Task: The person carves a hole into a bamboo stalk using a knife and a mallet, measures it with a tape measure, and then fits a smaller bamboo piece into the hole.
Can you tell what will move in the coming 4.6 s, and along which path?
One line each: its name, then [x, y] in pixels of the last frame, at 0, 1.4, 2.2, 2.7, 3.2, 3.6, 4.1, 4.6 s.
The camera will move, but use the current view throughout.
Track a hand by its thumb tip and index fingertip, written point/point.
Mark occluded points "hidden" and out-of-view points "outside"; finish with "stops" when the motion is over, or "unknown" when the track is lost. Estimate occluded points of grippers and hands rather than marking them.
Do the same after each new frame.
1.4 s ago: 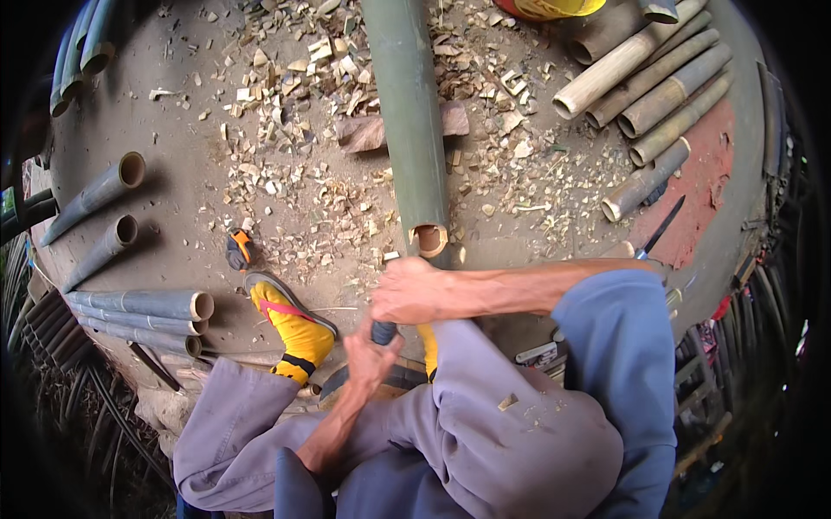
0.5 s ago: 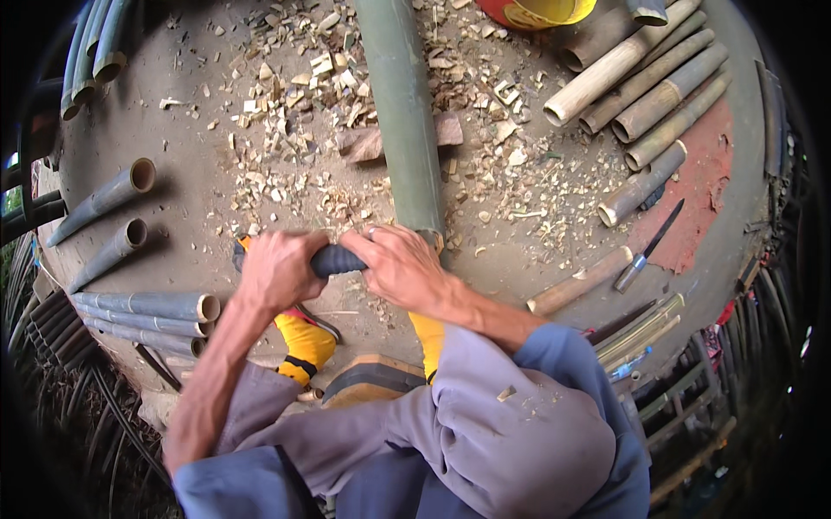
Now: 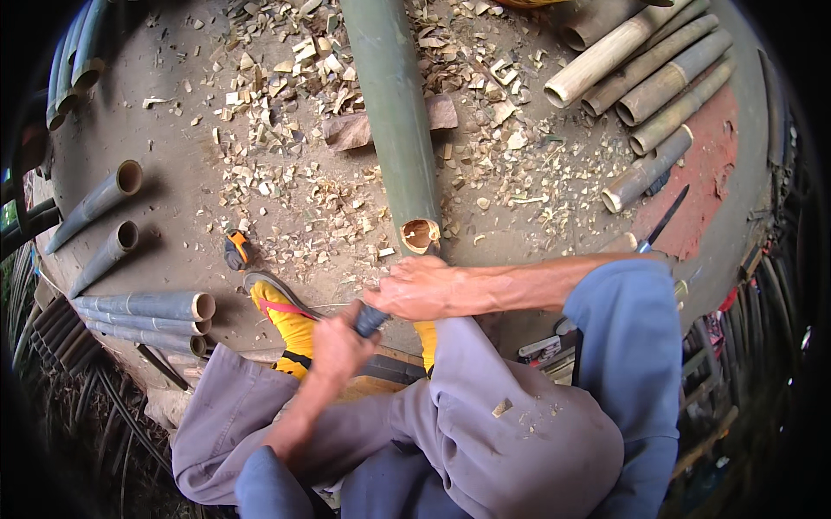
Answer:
carving knife with black wrapped handle: [373, 315] [346, 223] [541, 240] [492, 246] [448, 284] [481, 253] [482, 236] [484, 244]
left hand: [375, 330]/[365, 313] [316, 245]/[318, 221] [467, 307]/[483, 240] [467, 232]/[489, 221] [436, 250]/[446, 266] [473, 227]/[480, 235] [459, 216]/[476, 216] [466, 226]/[480, 226]
right hand: [393, 302]/[385, 295] [420, 254]/[450, 179] [534, 269]/[532, 201] [529, 239]/[481, 231] [448, 309]/[444, 257] [483, 266]/[476, 225] [492, 242]/[471, 214] [501, 257]/[478, 218]

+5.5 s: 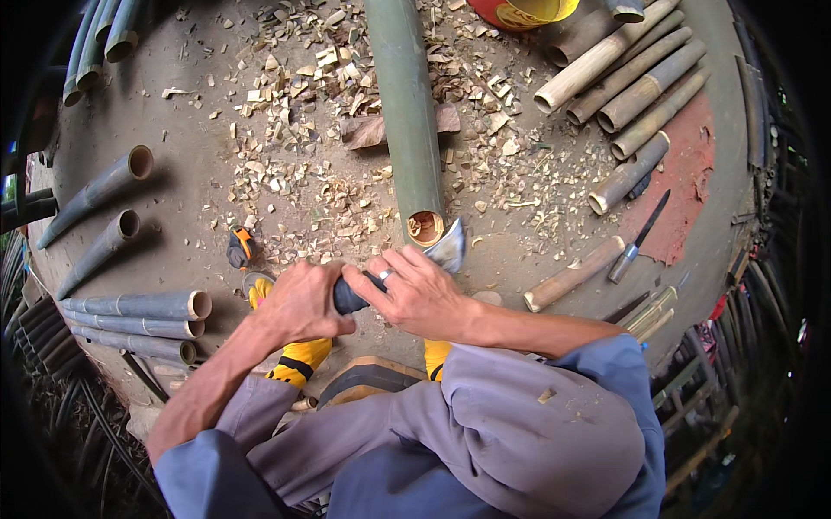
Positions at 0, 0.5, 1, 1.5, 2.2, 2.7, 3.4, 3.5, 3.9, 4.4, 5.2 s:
carving knife with black wrapped handle: [364, 287] [333, 270] [418, 332] [333, 260] [326, 263] [370, 205] [425, 327] [404, 331] [334, 239] [336, 235] [331, 248]
left hand: [346, 321]/[336, 285] [318, 284]/[313, 266] [433, 337]/[416, 328] [314, 275]/[307, 256] [317, 282]/[311, 265] [325, 188]/[333, 180] [438, 333]/[420, 318] [416, 332]/[402, 318] [311, 254]/[307, 234] [311, 249]/[308, 236] [312, 260]/[308, 243]
right hand: [377, 300]/[354, 266] [353, 285]/[335, 257] [427, 324]/[426, 320] [354, 258]/[339, 241] [354, 262]/[331, 248] [369, 220]/[374, 169] [433, 318]/[435, 314] [417, 318]/[423, 316] [357, 242]/[346, 223] [351, 256]/[349, 230] [358, 248]/[344, 228]

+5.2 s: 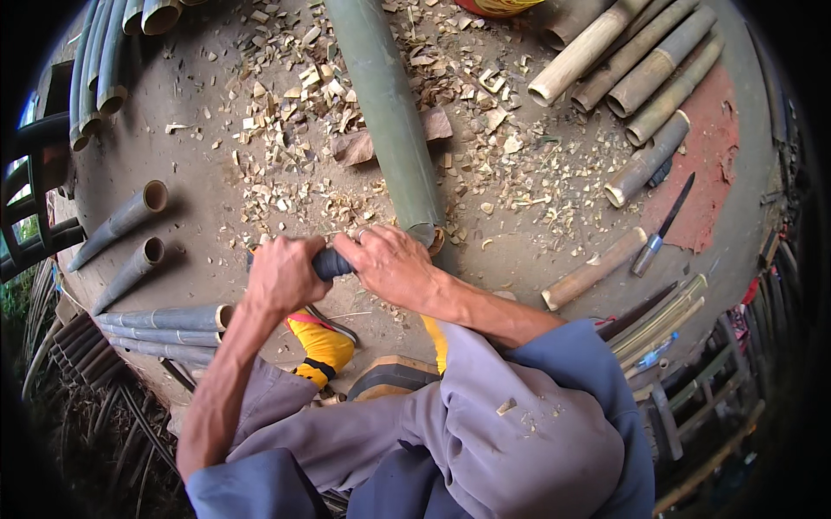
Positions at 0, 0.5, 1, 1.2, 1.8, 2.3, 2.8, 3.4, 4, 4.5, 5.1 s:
carving knife with black wrapped handle: [338, 262] [345, 278] [586, 19] [554, 88] [501, 250] [454, 292] [491, 229] [504, 217] [505, 210] [484, 200] [475, 178]
left hand: [321, 275]/[316, 259] [351, 308]/[339, 302] [472, 310]/[462, 267] [477, 311]/[484, 258] [477, 240]/[501, 234] [448, 258]/[457, 280] [460, 219]/[482, 214] [448, 222]/[469, 209] [452, 217]/[474, 203] [442, 204]/[465, 190] [430, 203]/[451, 190]
right hand: [364, 261]/[348, 243] [397, 305]/[394, 254] [568, 14]/[571, 15] [549, 129]/[550, 79] [535, 251]/[486, 236] [452, 314]/[452, 275] [514, 235]/[474, 207] [620, 237]/[651, 233] [604, 261]/[626, 245] [511, 162]/[520, 101] outside

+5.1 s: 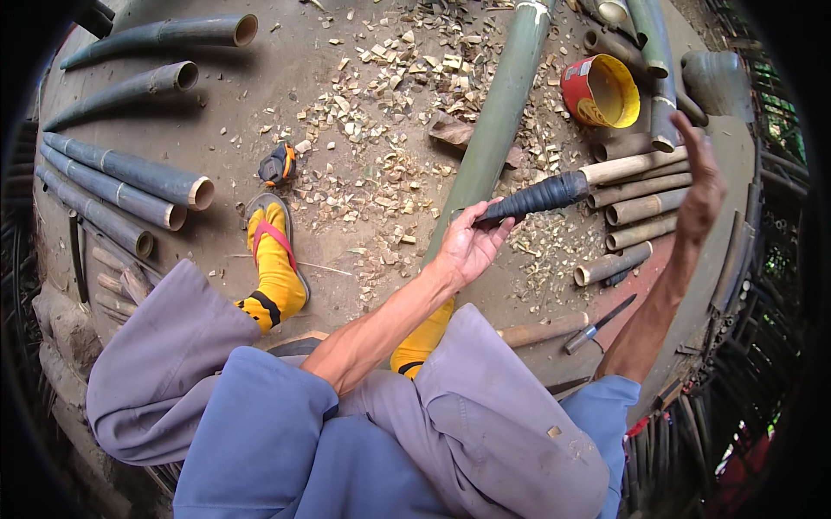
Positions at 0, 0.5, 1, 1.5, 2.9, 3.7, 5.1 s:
carving knife with black wrapped handle: [526, 202] [517, 291] [473, 292] [485, 294] [389, 230] [406, 309] [391, 185]
left hand: [484, 201]/[500, 202] [508, 258]/[512, 265] [483, 263]/[477, 277] [492, 267]/[489, 281] [366, 228]/[377, 202] [409, 321]/[398, 299] [374, 197]/[377, 179]
right hand: [679, 145]/[658, 116] [520, 319]/[524, 272] [466, 314]/[478, 275] [476, 315]/[494, 284] [391, 250]/[401, 209] [419, 297]/[414, 290] [412, 204]/[408, 170]

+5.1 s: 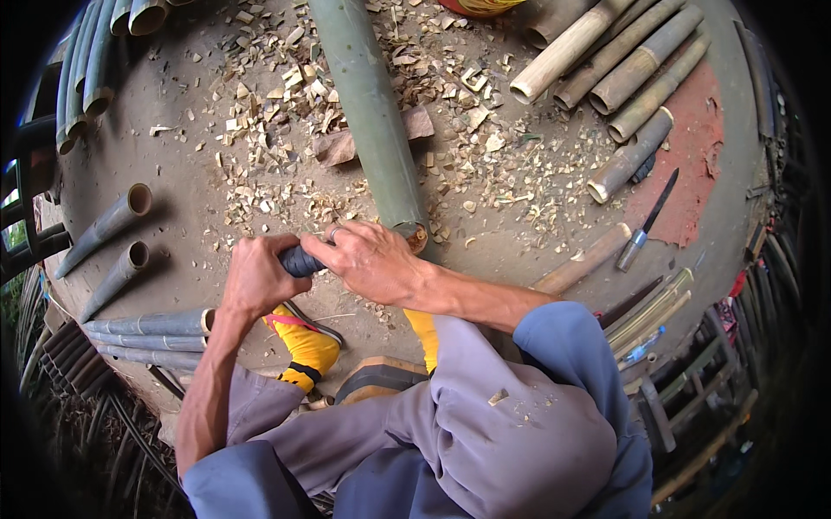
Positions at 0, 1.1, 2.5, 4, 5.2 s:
carving knife with black wrapped handle: [309, 257] [397, 325] [478, 258] [433, 292] [327, 272]
left hand: [304, 277]/[300, 255] [415, 335]/[400, 312] [460, 243]/[490, 227] [445, 263]/[455, 280] [324, 303]/[322, 289]
right hand: [339, 259]/[310, 238] [407, 321]/[401, 317] [521, 259]/[474, 233] [440, 306]/[435, 275] [357, 287]/[348, 270]

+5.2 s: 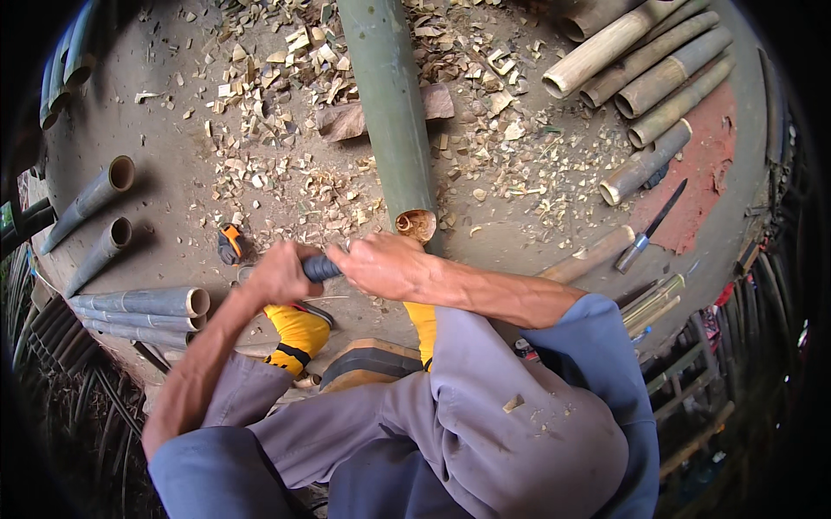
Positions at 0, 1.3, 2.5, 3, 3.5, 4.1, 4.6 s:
carving knife with black wrapped handle: [327, 266] [618, 188] [610, 255] [610, 255] [610, 255] [610, 255] [609, 210]
short brown bamboo piece with side hole: [588, 257] [588, 257] [458, 236] [475, 283] [454, 300] [429, 363] [434, 332]
left hand: [317, 288]/[315, 272] [429, 275]/[435, 253] [471, 251]/[454, 150] [539, 380]/[545, 370] [516, 361]/[500, 365] [447, 418]/[408, 385] [486, 391]/[467, 400]
right hand: [354, 273]/[345, 254] [599, 183]/[626, 195] [468, 318]/[462, 266] [422, 295]/[428, 241] [584, 506]/[616, 491] [652, 253]/[678, 222] [603, 200]/[618, 213]

